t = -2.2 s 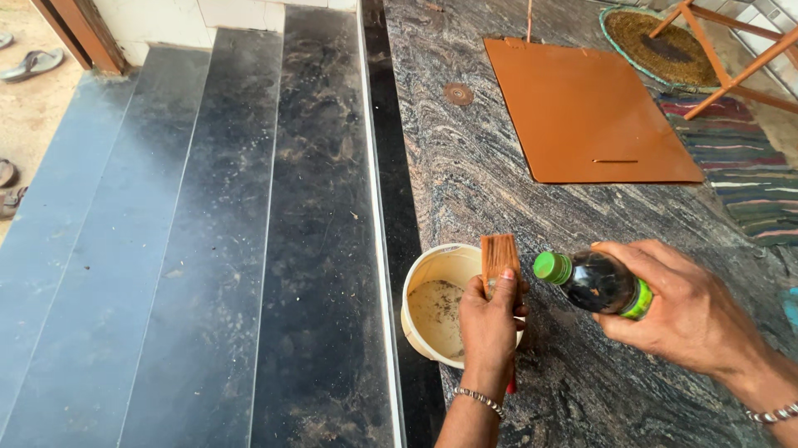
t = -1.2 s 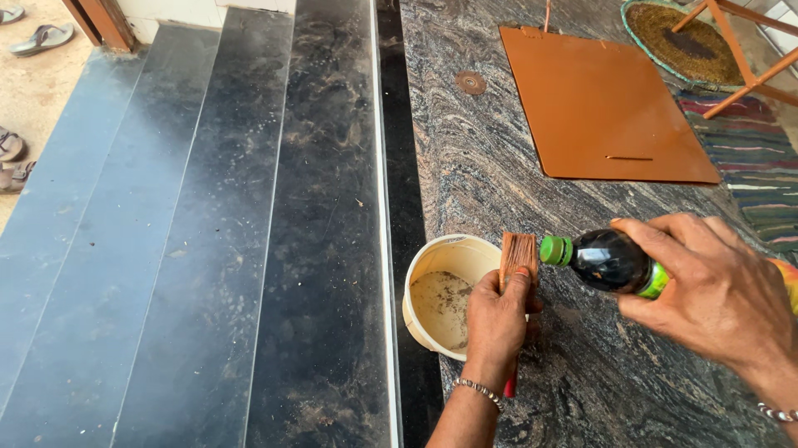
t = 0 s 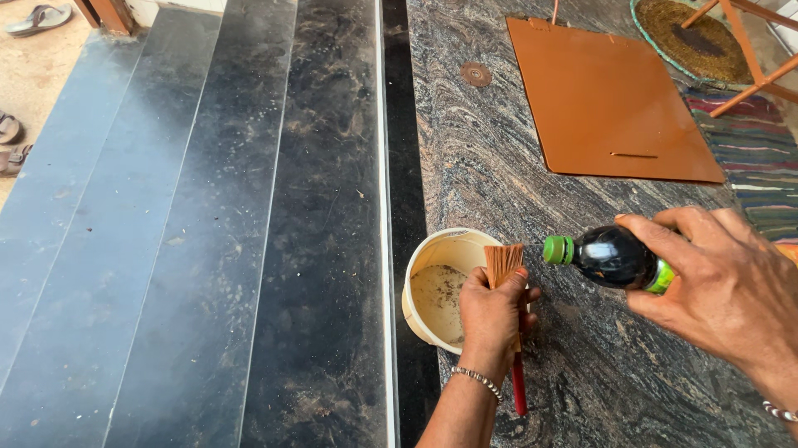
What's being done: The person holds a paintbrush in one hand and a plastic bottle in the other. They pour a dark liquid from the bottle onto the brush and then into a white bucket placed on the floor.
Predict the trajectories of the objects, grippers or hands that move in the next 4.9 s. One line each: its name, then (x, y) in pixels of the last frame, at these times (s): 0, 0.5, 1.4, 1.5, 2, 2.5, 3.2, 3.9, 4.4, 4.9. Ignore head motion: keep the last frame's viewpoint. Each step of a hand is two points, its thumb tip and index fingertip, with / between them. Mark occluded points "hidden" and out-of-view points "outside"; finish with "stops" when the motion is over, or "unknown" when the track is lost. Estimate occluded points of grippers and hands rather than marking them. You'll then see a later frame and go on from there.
paintbrush with red handle: (509, 281) (518, 295) (522, 306) (523, 307) (523, 307) (530, 305) (529, 293) (529, 301) (527, 297) (530, 303)
left hand: (521, 268)/(515, 269) (513, 266)/(522, 268) (495, 265)/(518, 266) (490, 265)/(519, 267) (508, 263)/(520, 268) (526, 273)/(518, 265) (515, 273)/(511, 263) (520, 278)/(518, 271) (506, 272)/(511, 269) (511, 273)/(511, 274)
right hand: (637, 296)/(625, 224) (640, 290)/(625, 224) (646, 287)/(626, 218) (644, 290)/(624, 219) (643, 290)/(623, 218) (643, 288)/(622, 219) (638, 296)/(619, 227) (639, 292)/(611, 225) (634, 299)/(612, 230) (625, 298)/(607, 233)

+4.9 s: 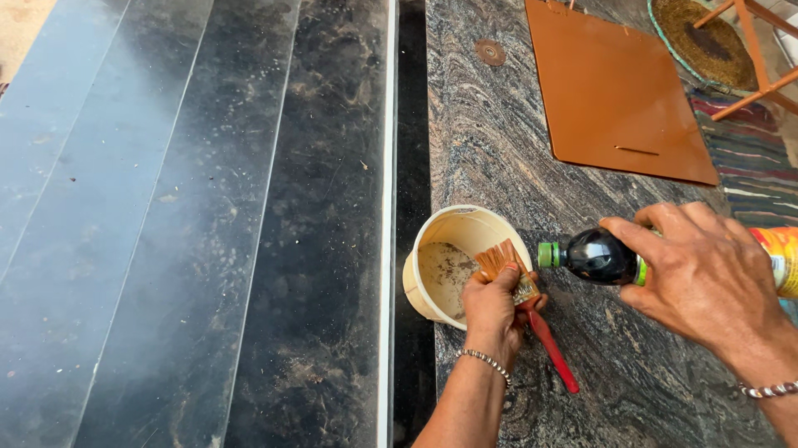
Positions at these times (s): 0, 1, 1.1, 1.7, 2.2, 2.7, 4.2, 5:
paintbrush with red handle: (524, 292) (518, 287) (520, 286) (520, 284) (511, 273) (509, 276) (519, 276) (522, 285)
left hand: (509, 262)/(508, 263) (497, 247)/(502, 256) (502, 247)/(506, 255) (510, 254)/(511, 253) (512, 263)/(503, 251) (500, 252)/(501, 251) (514, 254)/(515, 254) (520, 252)/(516, 252)
right hand: (621, 295)/(612, 230) (631, 283)/(607, 221) (630, 278)/(606, 220) (630, 276)/(602, 216) (621, 286)/(601, 223) (625, 285)/(601, 223) (631, 282)/(604, 219) (626, 286)/(602, 222)

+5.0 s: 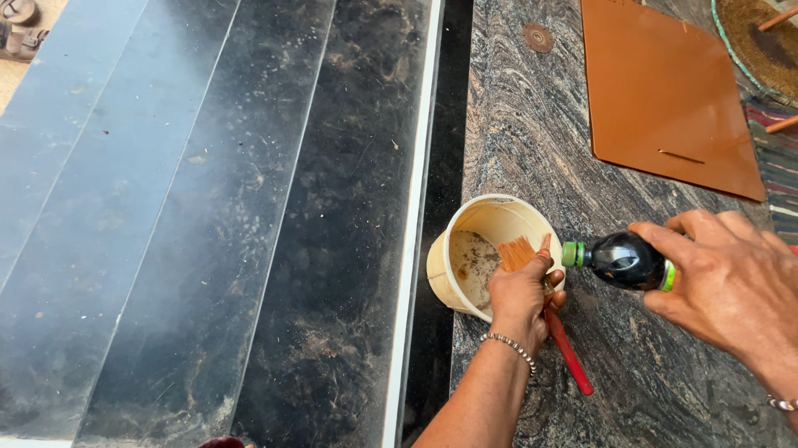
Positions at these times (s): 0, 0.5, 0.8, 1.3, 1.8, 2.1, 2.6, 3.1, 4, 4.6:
left hand: (544, 251)/(539, 251) (543, 251)/(543, 254) (532, 250)/(537, 252) (537, 247)/(539, 252) (542, 245)/(549, 250) (536, 243)/(546, 247) (547, 241)/(546, 244) (551, 242)/(547, 243) (536, 243)/(551, 247) (529, 241)/(532, 243)
right hand: (653, 300)/(638, 231) (660, 301)/(646, 231) (662, 300)/(645, 231) (661, 300)/(647, 235) (653, 298)/(642, 231) (661, 299)/(652, 229) stops

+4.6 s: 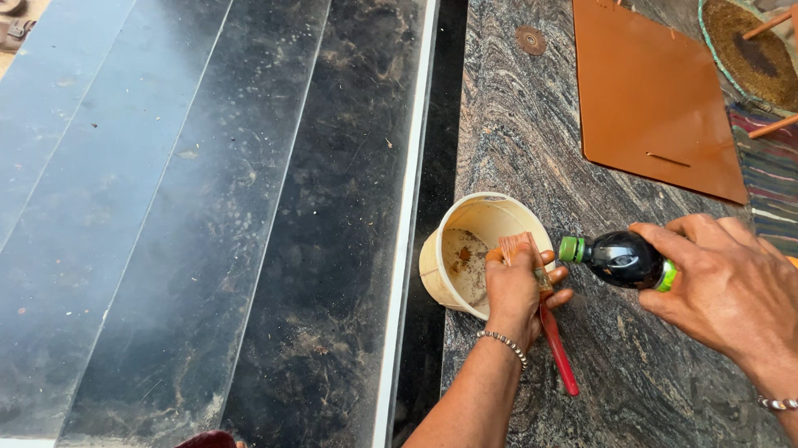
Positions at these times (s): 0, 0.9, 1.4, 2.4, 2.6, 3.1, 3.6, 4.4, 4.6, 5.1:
paintbrush with red handle: (541, 284) (539, 286) (540, 280) (532, 264) (531, 259) (527, 259) (514, 247) (509, 245) (505, 244) (510, 239)
plastic bottle with green cap: (655, 266) (665, 273) (683, 291) (670, 291) (674, 291) (667, 287) (676, 293) (680, 302) (671, 303) (683, 308)
left hand: (522, 244)/(525, 245) (504, 246)/(522, 251) (527, 254)/(519, 244) (539, 254)/(532, 246) (525, 254)/(532, 253) (543, 258)/(533, 248) (509, 254)/(532, 254) (514, 247)/(525, 243) (525, 250)/(530, 240) (513, 247)/(530, 239)
right hand: (648, 303)/(640, 232) (659, 305)/(650, 236) (679, 320)/(666, 250) (666, 323)/(654, 257) (670, 323)/(656, 254) (665, 320)/(651, 255) (681, 326)/(657, 261) (679, 331)/(653, 268) (677, 335)/(652, 270) (684, 342)/(652, 279)

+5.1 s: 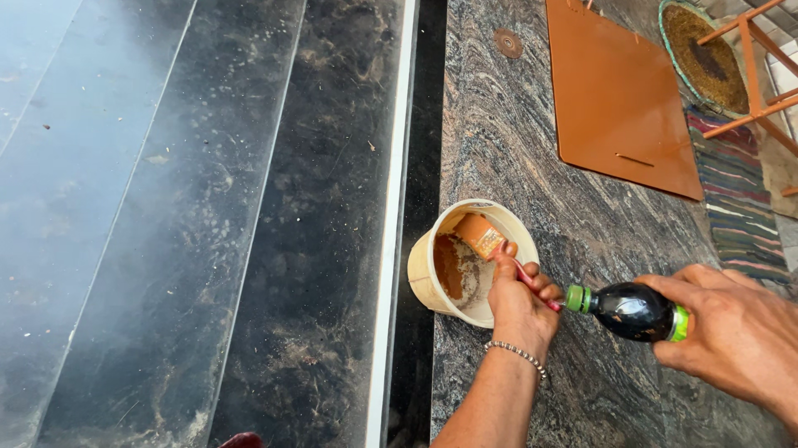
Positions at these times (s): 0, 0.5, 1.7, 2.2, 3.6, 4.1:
paintbrush with red handle: (497, 248) (508, 254) (519, 277) (526, 279) (541, 284) (541, 288)
plastic bottle with green cap: (662, 317) (659, 308) (640, 293) (638, 294) stops
left hand: (500, 256)/(516, 248) (505, 260)/(522, 254) (532, 266)/(530, 263) (512, 264)/(528, 265) (507, 258)/(531, 256) (513, 258)/(519, 254)
right hand: (663, 350)/(634, 289) (662, 340)/(636, 278) (640, 326)/(622, 264) (639, 327)/(618, 267) (637, 320)/(618, 265) (633, 320)/(617, 265)

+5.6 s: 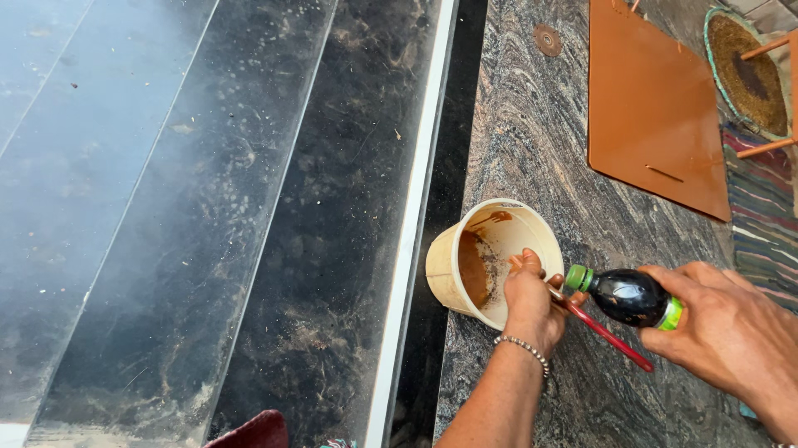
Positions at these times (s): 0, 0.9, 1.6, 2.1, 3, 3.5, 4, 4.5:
plastic bottle with green cap: (657, 306) (641, 303) (641, 301) (643, 301) (644, 299) (655, 310) (644, 315) (588, 351)
left hand: (525, 252)/(541, 263) (508, 255)/(530, 270) (538, 256)/(543, 254) (535, 253)/(538, 257) (526, 255)/(530, 262) (556, 251)/(552, 250) (558, 254)/(556, 249) (540, 255)/(542, 257)
right hand: (649, 333)/(642, 271) (637, 331)/(629, 277) (637, 330)/(631, 274) (638, 327)/(631, 272) (633, 329)/(630, 275) (650, 335)/(649, 275) (618, 336)/(641, 288) (574, 366)/(587, 337)

